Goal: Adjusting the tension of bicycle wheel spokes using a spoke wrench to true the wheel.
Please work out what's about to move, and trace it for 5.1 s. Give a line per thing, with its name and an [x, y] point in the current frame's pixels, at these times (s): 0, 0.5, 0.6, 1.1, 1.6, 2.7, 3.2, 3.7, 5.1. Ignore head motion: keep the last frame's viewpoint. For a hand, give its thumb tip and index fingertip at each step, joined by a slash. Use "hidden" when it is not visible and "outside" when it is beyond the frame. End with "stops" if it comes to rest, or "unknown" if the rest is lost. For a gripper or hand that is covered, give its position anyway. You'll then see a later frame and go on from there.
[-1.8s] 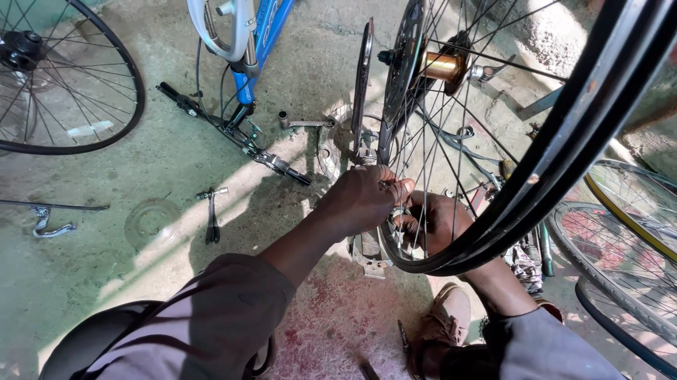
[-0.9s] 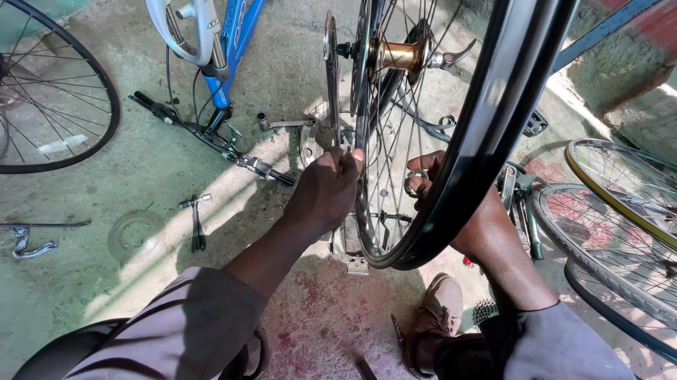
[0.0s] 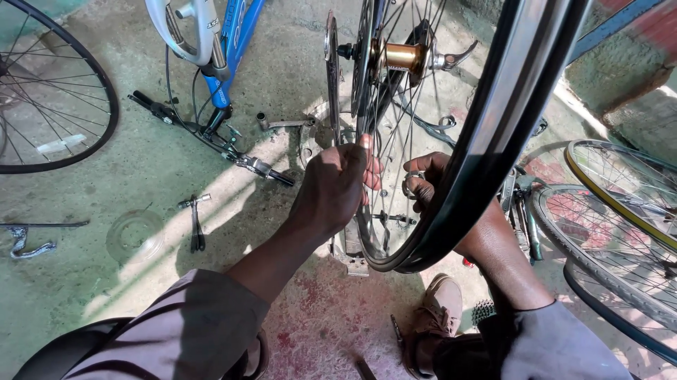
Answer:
round metal spoke wrench: [414, 186] [416, 190] [413, 190] [414, 193] [414, 194] [413, 191] [413, 194] [413, 194] [398, 208]
left hand: [368, 145]/[377, 179] [353, 127]/[361, 127] [352, 128]/[356, 134] [351, 121]/[380, 158] [350, 123]/[382, 162] [377, 131]/[406, 103] [353, 141]/[370, 161] [358, 145]/[364, 178] [375, 174]/[366, 175]
right hand: [410, 183]/[408, 176] [414, 183]/[408, 181] [415, 184]/[407, 181] [411, 185]/[408, 186] [410, 185]/[407, 187] [411, 187]/[407, 184] [409, 184]/[404, 184] [408, 188]/[404, 188] [395, 202]/[392, 199]

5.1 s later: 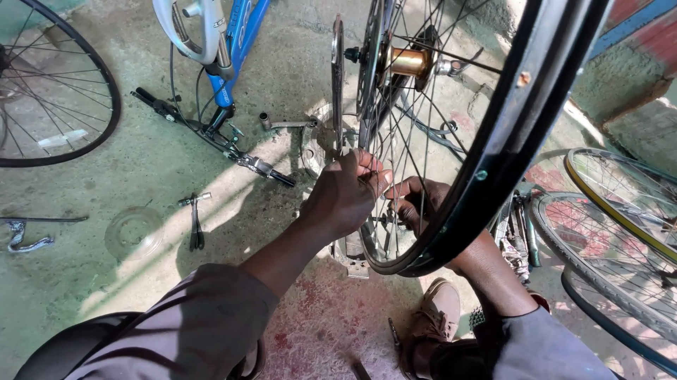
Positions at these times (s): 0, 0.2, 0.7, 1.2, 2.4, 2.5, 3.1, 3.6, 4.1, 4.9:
round metal spoke wrench: [400, 210] [384, 217] [390, 225] [386, 229] [381, 237] [380, 237] [381, 232] [382, 228] [407, 193] [414, 190]
left hand: [379, 176]/[369, 177] [388, 172]/[376, 177] [388, 185]/[368, 195] [385, 190]/[363, 197] [388, 179]/[363, 195] [388, 177]/[362, 195] [388, 178]/[363, 207] [389, 184]/[366, 203] [356, 141]/[371, 184] [348, 123]/[370, 136]
right hand: [397, 205]/[394, 202] [384, 212]/[384, 210] [388, 215]/[388, 214] [382, 219]/[387, 216] [374, 225]/[387, 240] [372, 226]/[389, 245] [380, 224]/[393, 243] [381, 225]/[389, 224] [408, 188]/[406, 181] [416, 181]/[413, 173]

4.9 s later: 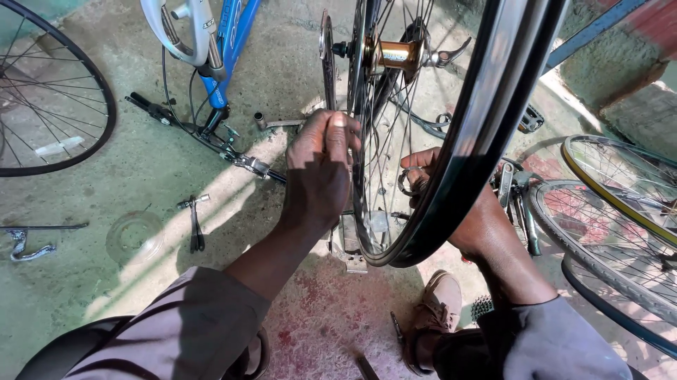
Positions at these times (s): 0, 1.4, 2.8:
left hand: [337, 118]/[361, 130] [342, 108]/[373, 149] [386, 156]/[368, 172]
right hand: [410, 174]/[406, 166] [403, 178]/[399, 173] [399, 179]/[394, 172]

